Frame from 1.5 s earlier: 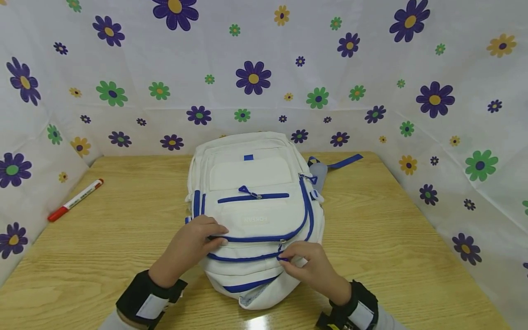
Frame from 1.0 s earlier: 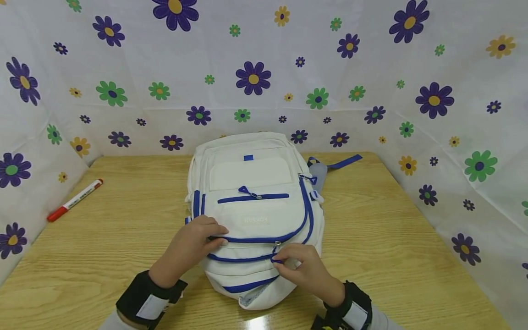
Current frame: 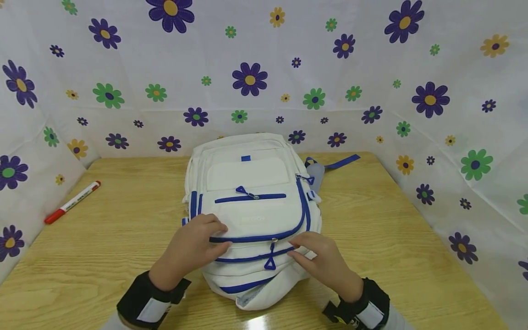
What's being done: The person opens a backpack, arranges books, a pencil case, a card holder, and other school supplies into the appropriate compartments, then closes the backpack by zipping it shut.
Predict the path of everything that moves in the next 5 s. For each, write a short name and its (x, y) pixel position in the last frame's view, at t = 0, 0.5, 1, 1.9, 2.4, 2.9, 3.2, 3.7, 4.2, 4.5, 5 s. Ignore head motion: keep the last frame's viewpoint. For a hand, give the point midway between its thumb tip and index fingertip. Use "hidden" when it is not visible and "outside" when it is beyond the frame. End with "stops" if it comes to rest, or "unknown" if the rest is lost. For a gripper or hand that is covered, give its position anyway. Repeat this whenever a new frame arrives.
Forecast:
left hand: (222, 234) (250, 245) (267, 251) (270, 252) (268, 253) (255, 248) (247, 245) (242, 246) (238, 249) (234, 251) (226, 252)
right hand: (279, 244) (282, 228) (280, 229) (278, 228) (278, 227) (279, 224) stops

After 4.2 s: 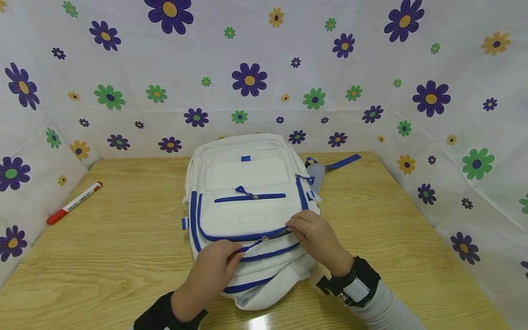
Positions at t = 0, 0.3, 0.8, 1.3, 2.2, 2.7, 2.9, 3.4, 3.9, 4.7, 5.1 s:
left hand: (238, 249) (234, 251) (225, 252) (217, 252) (194, 247) (188, 245) (183, 244) (178, 239) (176, 233) (179, 218) (181, 214)

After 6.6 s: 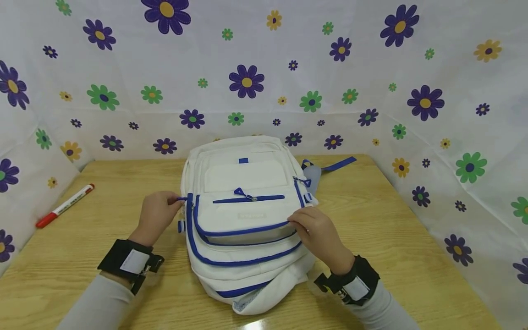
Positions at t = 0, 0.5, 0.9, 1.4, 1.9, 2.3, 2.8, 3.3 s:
left hand: (180, 199) (180, 195) (180, 193) (181, 192) (178, 197) (163, 199) (113, 199) (68, 217)
right hand: (280, 218) (280, 219) (281, 219) (281, 218) (280, 212) (279, 201) stops

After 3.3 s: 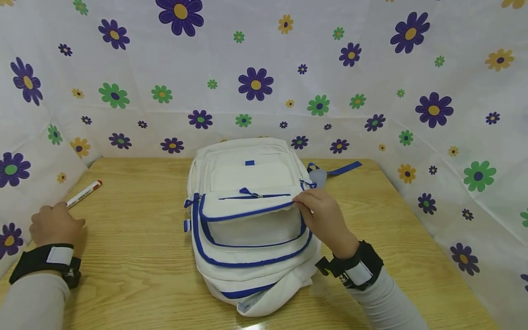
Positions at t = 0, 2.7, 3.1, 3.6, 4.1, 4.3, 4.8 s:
red and white marker pen: (75, 200) (105, 203) (117, 212) (131, 223) (159, 232) (166, 229) (164, 228)
left hand: (76, 213) (85, 215) (90, 222) (102, 232) (127, 238) (134, 237) (133, 236)
right hand: (287, 199) (287, 200) (286, 196) (285, 191) stops

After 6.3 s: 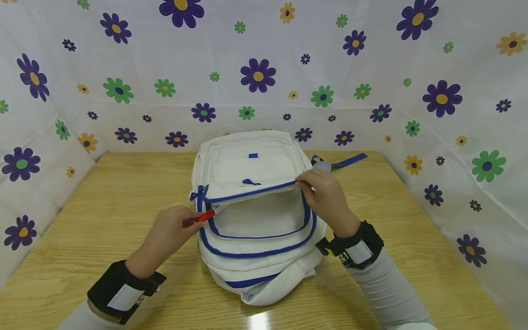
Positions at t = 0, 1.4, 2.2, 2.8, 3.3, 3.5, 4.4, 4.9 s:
red and white marker pen: (221, 207) (233, 205) hidden hidden hidden hidden hidden hidden
left hand: (200, 220) (223, 204) (194, 197) (198, 188) (199, 191) (196, 192) (192, 199) (192, 202)
right hand: (287, 181) (287, 179) (289, 196) (288, 217) (287, 223) (287, 225) (285, 228) (284, 228)

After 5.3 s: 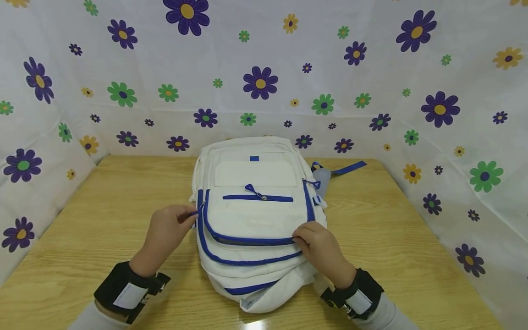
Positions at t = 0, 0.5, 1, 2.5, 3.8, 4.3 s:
left hand: (194, 212) (194, 219) (196, 229) (210, 246) (237, 249) (246, 249)

